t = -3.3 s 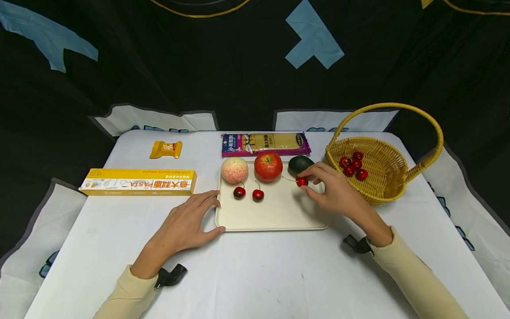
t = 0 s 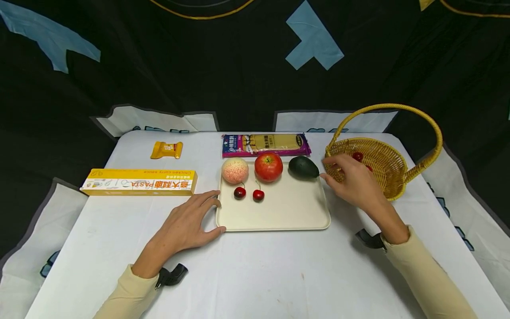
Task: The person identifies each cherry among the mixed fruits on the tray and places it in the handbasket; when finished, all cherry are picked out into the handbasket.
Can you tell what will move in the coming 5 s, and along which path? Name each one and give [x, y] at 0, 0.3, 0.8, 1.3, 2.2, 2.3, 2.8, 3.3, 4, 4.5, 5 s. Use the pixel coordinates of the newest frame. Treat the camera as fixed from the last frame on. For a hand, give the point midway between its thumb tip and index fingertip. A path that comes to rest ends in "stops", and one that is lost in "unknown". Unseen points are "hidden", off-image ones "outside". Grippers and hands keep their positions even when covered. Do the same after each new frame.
red cherry: [258, 195] [258, 195] [258, 195] [258, 195] [268, 201] [271, 198] [298, 185] [341, 171] [361, 169] [377, 170] [371, 166]
right hand: [316, 170] [294, 181] [262, 199] [254, 201] [260, 204] [264, 202] [290, 188] [331, 174] [353, 171] [359, 170] [356, 167]

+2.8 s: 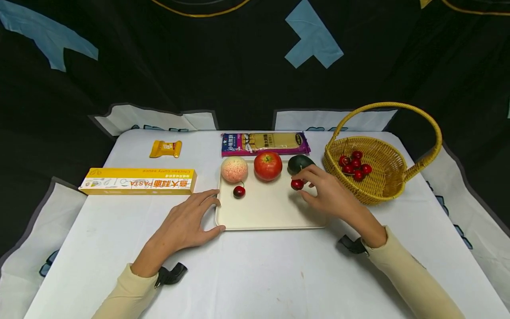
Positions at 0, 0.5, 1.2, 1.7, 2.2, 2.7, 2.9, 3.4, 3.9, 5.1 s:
red cherry: [297, 184] [340, 170] [361, 168] [376, 169] [370, 165] [371, 163] [371, 163] [371, 163] [371, 163] hidden
dark red cherry: [239, 191] [239, 191] [239, 191] [239, 191] [239, 191] [239, 191] [239, 191] [239, 191] [239, 192] [337, 164]
right hand: [290, 187] [331, 172] [352, 170] [358, 169] [355, 166] [318, 165] [296, 173] [256, 190] [235, 197] [325, 166]

